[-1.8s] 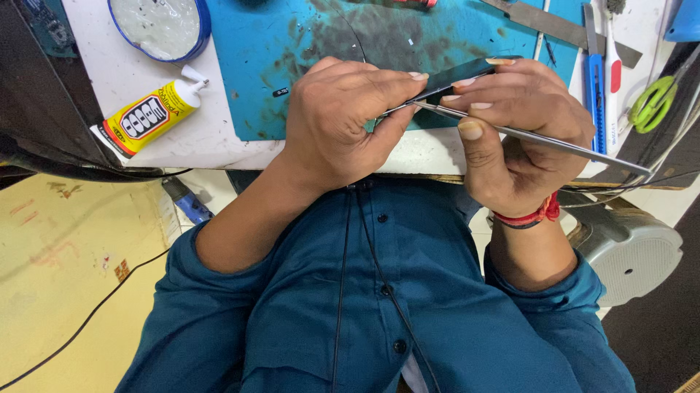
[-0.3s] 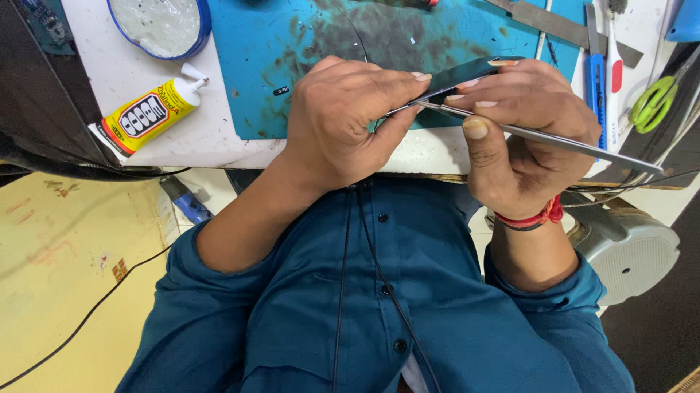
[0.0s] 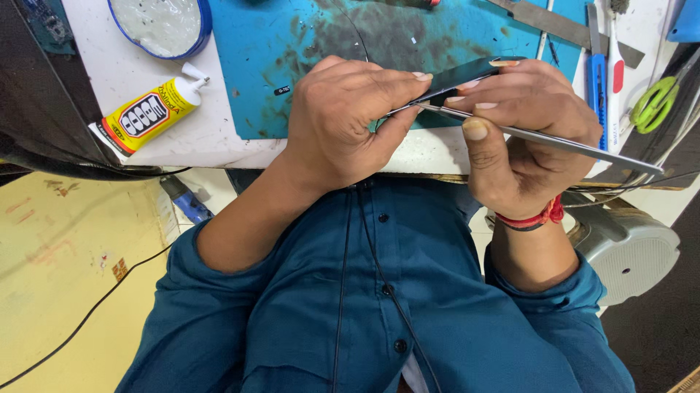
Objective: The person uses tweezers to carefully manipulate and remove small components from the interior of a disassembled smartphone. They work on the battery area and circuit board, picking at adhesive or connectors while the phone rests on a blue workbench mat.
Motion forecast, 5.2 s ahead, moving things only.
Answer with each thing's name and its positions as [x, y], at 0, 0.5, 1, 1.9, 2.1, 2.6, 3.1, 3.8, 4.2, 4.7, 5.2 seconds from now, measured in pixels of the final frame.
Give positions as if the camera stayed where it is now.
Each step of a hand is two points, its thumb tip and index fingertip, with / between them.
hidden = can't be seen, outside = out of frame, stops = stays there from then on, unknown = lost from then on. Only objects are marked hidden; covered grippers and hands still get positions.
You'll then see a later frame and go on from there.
metal tweezers: [540, 138] [548, 137] [541, 138] [540, 139] [539, 139] [541, 138] [545, 135] [546, 134] [546, 136] [554, 128] [558, 130]
right hand: [464, 119]/[482, 111] [477, 121]/[498, 104] [463, 119]/[483, 109] [464, 121]/[483, 113] [464, 118]/[483, 113] [465, 117]/[479, 111] [469, 115]/[488, 105] [472, 115]/[489, 108] [465, 118]/[487, 108] [467, 110]/[487, 102] [474, 113]/[496, 100]

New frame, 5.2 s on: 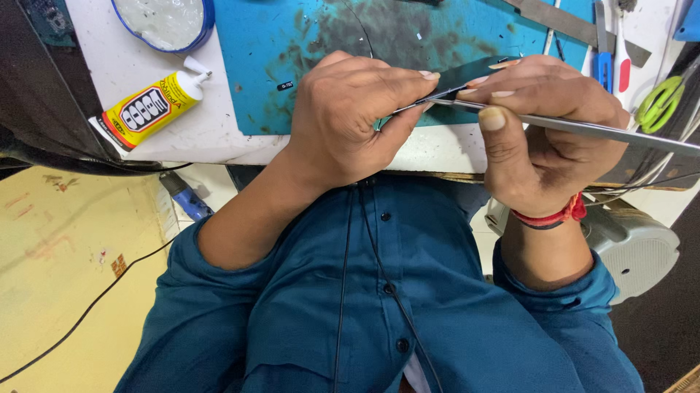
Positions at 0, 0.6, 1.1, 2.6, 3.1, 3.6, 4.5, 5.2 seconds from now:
metal tweezers: [567, 126] [562, 130] [563, 128] [560, 131] [558, 132] [555, 134] stops
right hand: [481, 108]/[503, 95] [474, 115]/[495, 102] [478, 113]/[498, 100] [480, 116]/[498, 104] [477, 115]/[493, 104] [477, 115]/[493, 105] [481, 117]/[498, 107] [477, 117]/[491, 110]

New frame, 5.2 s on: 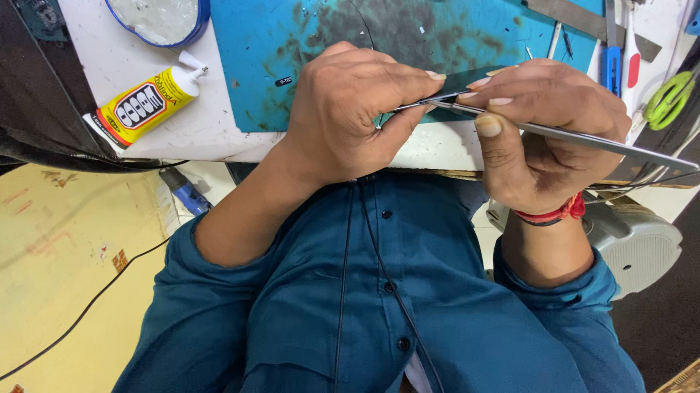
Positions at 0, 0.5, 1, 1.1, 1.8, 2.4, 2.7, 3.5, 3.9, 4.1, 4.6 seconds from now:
disassembled black smartphone: [448, 87] [449, 88] [449, 89] [449, 88] [449, 87] [450, 88] [450, 89] [450, 90] [450, 89] [449, 87] [430, 99]
metal tweezers: [562, 134] [563, 135] [563, 136] [565, 135] [557, 137] [566, 136] [563, 137] [561, 138] [562, 137] [563, 135] [522, 105]
right hand: [482, 114]/[496, 107] [481, 116]/[499, 107] [481, 116]/[495, 109] [482, 116]/[499, 107] [478, 117]/[493, 108] [488, 114]/[504, 107] [483, 114]/[500, 108] [484, 115]/[499, 108] [481, 116]/[496, 108] [487, 117]/[501, 106] [466, 108]/[490, 82]

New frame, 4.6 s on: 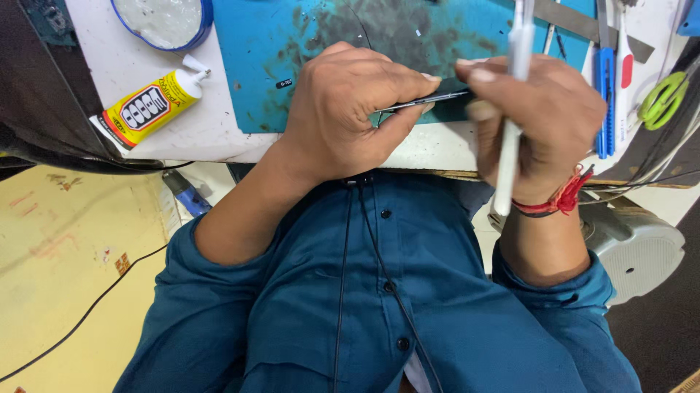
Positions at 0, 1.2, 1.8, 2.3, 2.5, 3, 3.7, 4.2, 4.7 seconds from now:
disassembled black smartphone: [427, 99] [340, 152] [362, 193] [363, 188] [364, 188] [364, 185] [359, 175] [360, 170] [360, 169]
metal tweezers: [515, 104] [498, 173] [480, 242] [487, 257] [487, 255] [488, 249] [486, 219] [490, 204] [489, 205]
left hand: [419, 107]/[432, 87] [332, 140]/[338, 105] [366, 186]/[368, 124] [375, 192]/[358, 143] [375, 193]/[352, 144] [378, 192]/[352, 140] [378, 172]/[356, 126] [386, 170]/[367, 127] [386, 170]/[367, 127]
right hand: [461, 107]/[483, 81] [490, 182]/[497, 110] [418, 233]/[432, 201] [423, 235]/[423, 208] [424, 230]/[423, 205] [424, 222]/[425, 202] [431, 197]/[426, 180] [444, 190]/[436, 179] [447, 191]/[440, 179]

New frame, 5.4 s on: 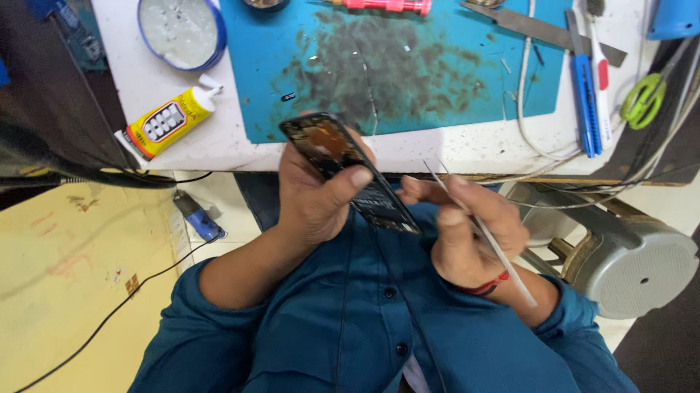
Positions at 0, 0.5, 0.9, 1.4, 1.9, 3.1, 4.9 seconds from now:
disassembled black smartphone: [348, 174] [379, 130] [366, 118] hidden hidden hidden [394, 182]
metal tweezers: [482, 231] [492, 191] [496, 175] [579, 139] [574, 144] outside hidden
left hand: [365, 176]/[345, 142] [354, 132]/[335, 87] [328, 115]/[330, 96] unknown
right hand: [441, 206]/[447, 177] [448, 153]/[459, 146] [464, 119]/[481, 99] [582, 120]/[555, 61] [579, 126]/[548, 69] outside unknown

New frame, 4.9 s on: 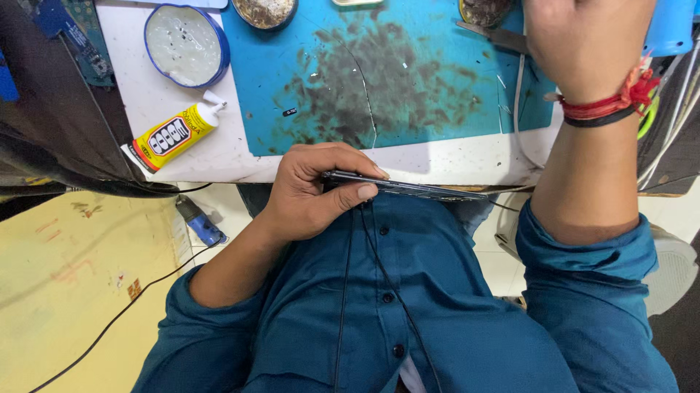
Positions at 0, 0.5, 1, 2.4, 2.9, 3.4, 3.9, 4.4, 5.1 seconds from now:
disassembled black smartphone: [399, 188] [380, 164] [342, 131] [254, 58] [296, 57] [356, 53] [428, 101] [429, 131] [421, 106]
metal tweezers: hidden hidden hidden [530, 131] [489, 151] [516, 143] [530, 124] [521, 152] [505, 131]
left hand: [372, 192]/[378, 174] [347, 164]/[349, 151] [299, 134]/[303, 121] [181, 72]/[190, 59] [225, 66]/[239, 55] [289, 50]/[305, 41] [382, 113]/[391, 94] [386, 142]/[393, 114] [376, 143]/[351, 48]

